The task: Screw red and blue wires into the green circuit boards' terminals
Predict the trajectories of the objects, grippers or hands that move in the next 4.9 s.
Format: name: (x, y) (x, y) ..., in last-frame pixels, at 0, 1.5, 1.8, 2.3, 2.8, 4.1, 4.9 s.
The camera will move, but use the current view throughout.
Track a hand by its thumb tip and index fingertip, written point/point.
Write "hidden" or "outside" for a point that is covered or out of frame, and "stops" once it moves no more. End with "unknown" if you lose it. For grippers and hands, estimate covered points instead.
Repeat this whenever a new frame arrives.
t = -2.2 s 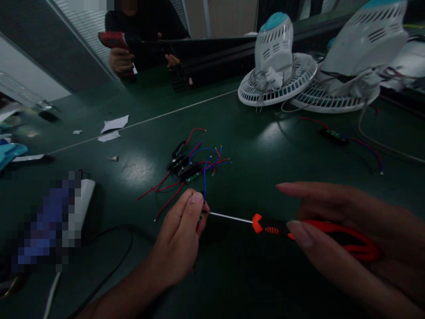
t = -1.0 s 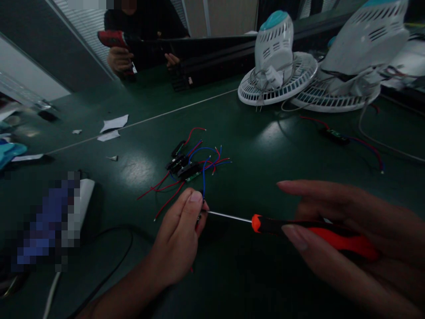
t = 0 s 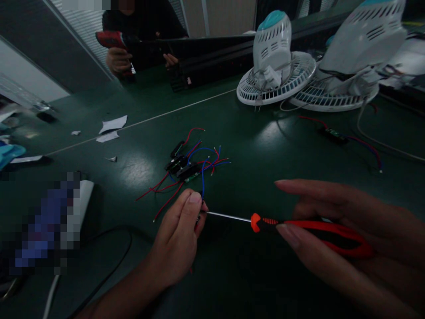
right hand: (291, 231)/(280, 193) (288, 237)/(281, 194) (302, 227)/(277, 194) (286, 228)/(276, 189) (286, 233)/(280, 189) (292, 234)/(278, 195) (286, 227)/(275, 189)

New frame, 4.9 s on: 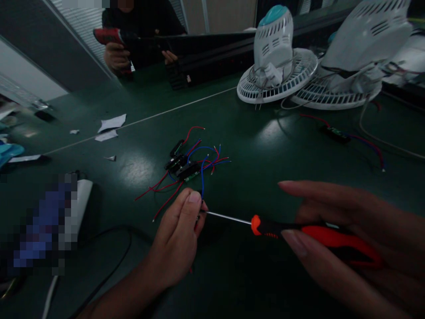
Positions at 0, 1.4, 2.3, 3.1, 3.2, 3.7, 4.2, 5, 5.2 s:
right hand: (288, 228)/(277, 189) (300, 229)/(278, 193) (286, 233)/(279, 192) (289, 231)/(278, 190) (287, 229)/(279, 190) (306, 230)/(278, 196) (292, 229)/(277, 193) unknown

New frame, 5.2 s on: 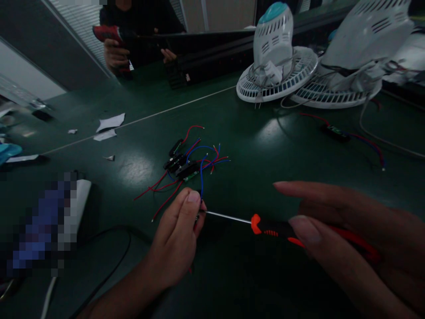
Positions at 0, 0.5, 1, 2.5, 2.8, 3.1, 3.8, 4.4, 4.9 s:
right hand: (294, 226)/(276, 194) (294, 235)/(285, 194) (299, 225)/(276, 199) (291, 231)/(285, 188) (296, 227)/(275, 190) (288, 225)/(276, 187) (298, 221)/(275, 183) (286, 228)/(282, 184) (293, 222)/(275, 194)

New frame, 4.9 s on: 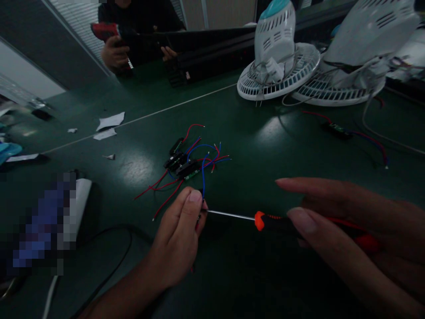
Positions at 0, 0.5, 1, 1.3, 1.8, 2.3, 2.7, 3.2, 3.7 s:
orange and black screwdriver: (294, 227) (294, 225) (280, 215) (270, 196) (265, 192) (262, 193) (264, 184) (281, 163) (387, 116)
green circuit board with red and blue wires: (201, 212) (201, 211) (197, 201) (195, 177) (191, 182) (191, 180) (188, 179) stops
left hand: (199, 189)/(206, 211) (201, 188)/(205, 214) (192, 183)/(200, 204) (200, 179)/(199, 181) (191, 189)/(190, 178) (189, 183)/(190, 179) (188, 184)/(183, 180) (216, 217)/(217, 206) (222, 223)/(224, 220)
right hand: (297, 220)/(278, 193) (288, 226)/(281, 187) (283, 213)/(269, 199) (275, 194)/(266, 186) (271, 192)/(263, 186) (267, 192)/(260, 186) (270, 186)/(261, 181) (275, 171)/(269, 164) (366, 127)/(368, 117)

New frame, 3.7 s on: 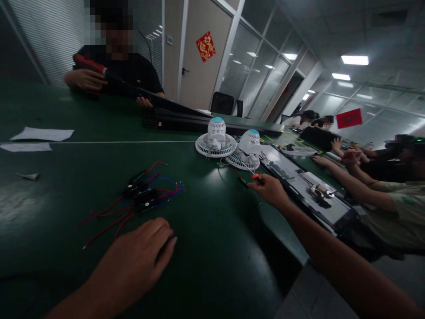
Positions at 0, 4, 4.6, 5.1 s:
orange and black screwdriver: (258, 178) hidden (199, 240) (200, 238)
green circuit board with red and blue wires: (244, 183) (138, 234) (134, 242) (141, 235)
left hand: (174, 238)/(173, 242) (135, 214)/(142, 255) (134, 219)/(140, 256) (151, 210)/(147, 245)

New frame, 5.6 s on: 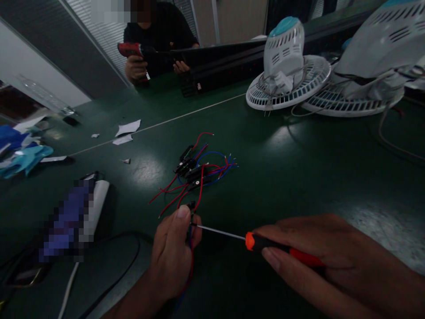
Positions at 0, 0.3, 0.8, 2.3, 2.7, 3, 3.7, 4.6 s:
orange and black screwdriver: (266, 245) (270, 243) (267, 239) (265, 234) (266, 234) (265, 239) stops
right hand: (263, 253)/(273, 279) (270, 226)/(261, 253) (262, 228)/(291, 269) (260, 232)/(253, 242) (259, 234)/(250, 230) (263, 232)/(243, 234) (267, 234)/(256, 241) (272, 230)/(255, 225)

